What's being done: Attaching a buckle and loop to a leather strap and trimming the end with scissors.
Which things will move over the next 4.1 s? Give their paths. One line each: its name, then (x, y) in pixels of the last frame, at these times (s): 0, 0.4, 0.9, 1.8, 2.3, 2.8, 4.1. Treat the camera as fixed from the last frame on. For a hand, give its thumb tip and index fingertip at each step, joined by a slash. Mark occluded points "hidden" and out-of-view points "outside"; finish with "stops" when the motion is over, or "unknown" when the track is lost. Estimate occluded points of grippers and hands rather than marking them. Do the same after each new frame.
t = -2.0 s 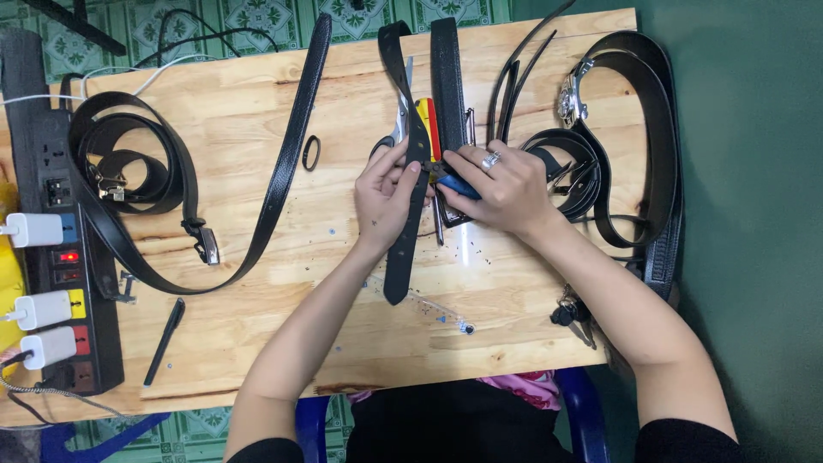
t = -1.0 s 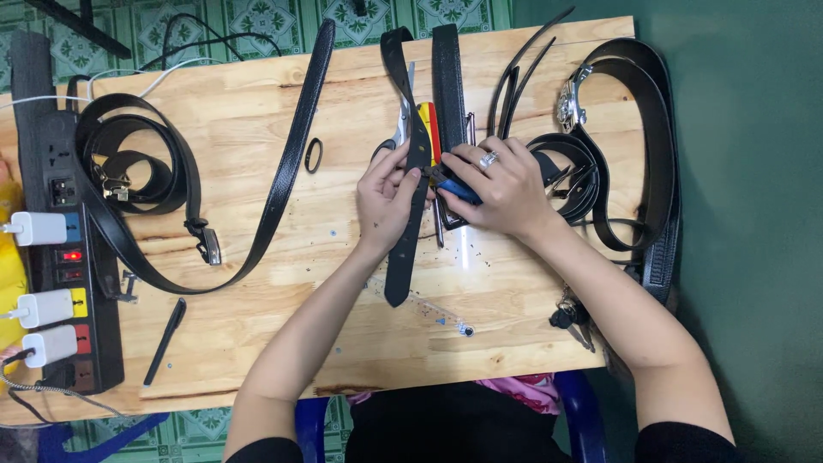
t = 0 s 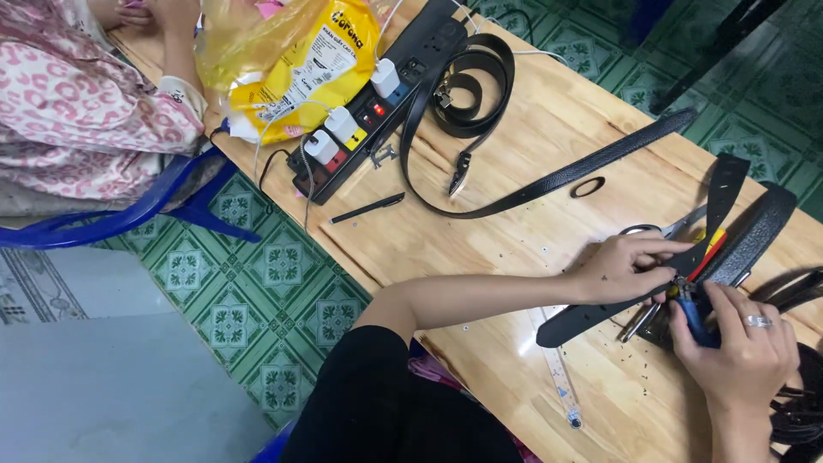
black leather strap with punched holes: (669, 270) (678, 272) (681, 271) (669, 282) (663, 285) (656, 289) (659, 274)
blue-handled cutting pliers: (694, 313) (694, 316) (694, 315) (746, 314) (738, 313) (741, 316) (762, 311)
left hand: (672, 271)/(695, 246) (672, 272)/(698, 250) (673, 272)/(697, 250) (664, 284)/(694, 259) (666, 298)/(688, 257) (664, 300)/(684, 263) (671, 277)/(688, 247)
right hand: (682, 296)/(707, 285) (685, 298)/(710, 287) (683, 299)/(707, 288) (729, 306)/(769, 296) (720, 307)/(761, 300) (726, 308)/(767, 303) (741, 305)/(784, 301)

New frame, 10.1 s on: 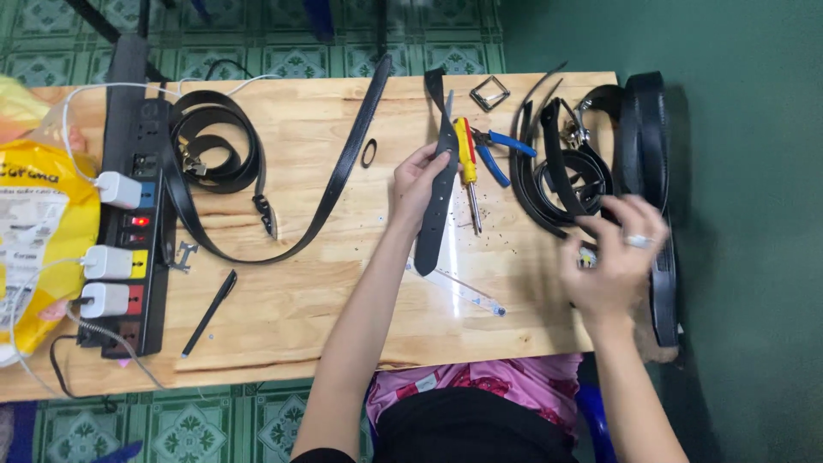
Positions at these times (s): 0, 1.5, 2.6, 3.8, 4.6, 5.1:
black leather strap with punched holes: (445, 167) (450, 149) (452, 156) (454, 162) (460, 146) (468, 145)
blue-handled cutting pliers: (494, 149) (542, 135) (516, 151) (527, 163) (508, 165) (505, 164)
left hand: (449, 159)/(446, 143) (449, 144)/(449, 149) (453, 152)/(445, 161) (463, 169)/(456, 157) (460, 156)/(461, 149) (460, 152)/(472, 154)
right hand: (577, 236)/(582, 222) (506, 158)/(534, 137) (518, 168)/(523, 159) (515, 181)/(547, 168) (496, 167)/(503, 134) (495, 165)/(496, 141)

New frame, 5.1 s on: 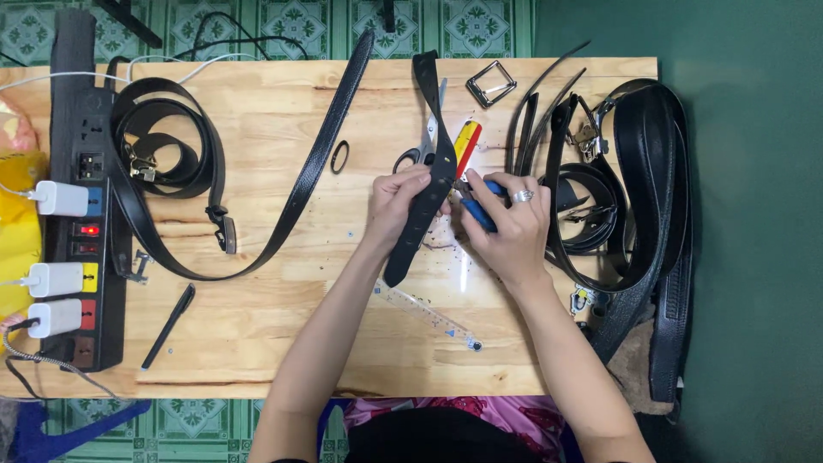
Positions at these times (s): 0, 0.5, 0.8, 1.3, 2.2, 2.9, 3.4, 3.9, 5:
black leather strap with punched holes: (441, 167) (448, 170) (447, 169) (443, 162) (445, 164) (447, 164) (434, 153) (457, 185) (362, 388)
left hand: (431, 176)/(446, 179) (442, 178)/(453, 191) (442, 176)/(446, 187) (422, 193)/(434, 169) (431, 198)/(436, 173) (424, 189)/(436, 170) (417, 177)/(428, 161) (436, 216)/(448, 187) outside
right hand: (467, 200)/(467, 175) (465, 197)/(473, 180) (465, 199)/(472, 182) (468, 198)/(476, 176) (475, 203)/(473, 181) (472, 203)/(473, 179) (474, 198)/(481, 174) (468, 212)/(473, 193) (458, 140)/(436, 137)

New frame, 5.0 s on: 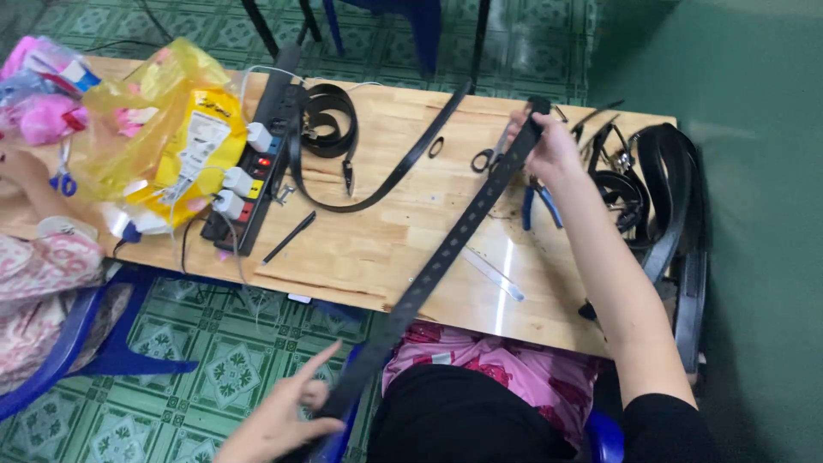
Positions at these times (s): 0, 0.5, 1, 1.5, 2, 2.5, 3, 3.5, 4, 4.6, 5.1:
black leather strap with punched holes: (444, 257) (406, 245) (405, 242) (442, 236) (452, 200) (449, 201) (447, 194) (446, 198) (450, 206) (440, 212) (436, 213)
square metal buckle: (550, 116) (550, 116) (550, 116) (550, 116) (550, 116) (550, 116) (543, 117) (553, 105) (510, 230) stops
clear plastic ruler: (492, 274) (492, 274) (492, 274) (492, 274) (492, 274) (492, 274) (492, 274) (492, 274) (492, 274) (484, 250) (495, 238)
right hand: (532, 115)/(518, 113) (525, 63)/(514, 56) (486, 122)/(483, 102) (456, 205)/(468, 183) (536, 179)/(532, 175) (536, 141)/(538, 138) (533, 118)/(544, 111) (560, 95)/(547, 87) (519, 206)/(510, 205) (508, 247)/(514, 243) (531, 257)/(531, 258)

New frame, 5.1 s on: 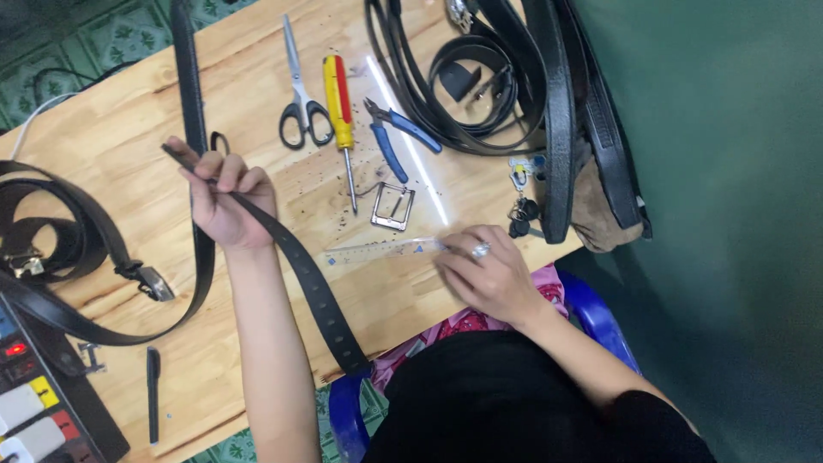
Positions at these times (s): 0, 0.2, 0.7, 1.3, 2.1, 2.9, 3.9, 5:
black leather strap with punched holes: (296, 257) (292, 257) (273, 280) (270, 267) (287, 266) (301, 285) (314, 288) (301, 301)
square metal buckle: (392, 206) (392, 206) (392, 206) (386, 202) (411, 213) (397, 205) (373, 230) (370, 86)
small black leather loop piece: (457, 80) (457, 80) (457, 80) (457, 80) (457, 80) (457, 80) (457, 80) (342, 103)
left hand: (184, 172)/(169, 143) (184, 178)/(164, 147) (157, 186)/(145, 161) (177, 174)/(168, 149) (260, 156)/(251, 145) (277, 166)/(249, 144) (263, 154)/(265, 159) (300, 181)/(271, 146)
right hand: (438, 260)/(440, 259) (466, 263)/(467, 263) (423, 266)/(416, 265) (370, 214)/(372, 189) (387, 227)/(394, 220) (367, 209)/(349, 206) (363, 235)/(378, 253) (329, 107)/(321, 91)

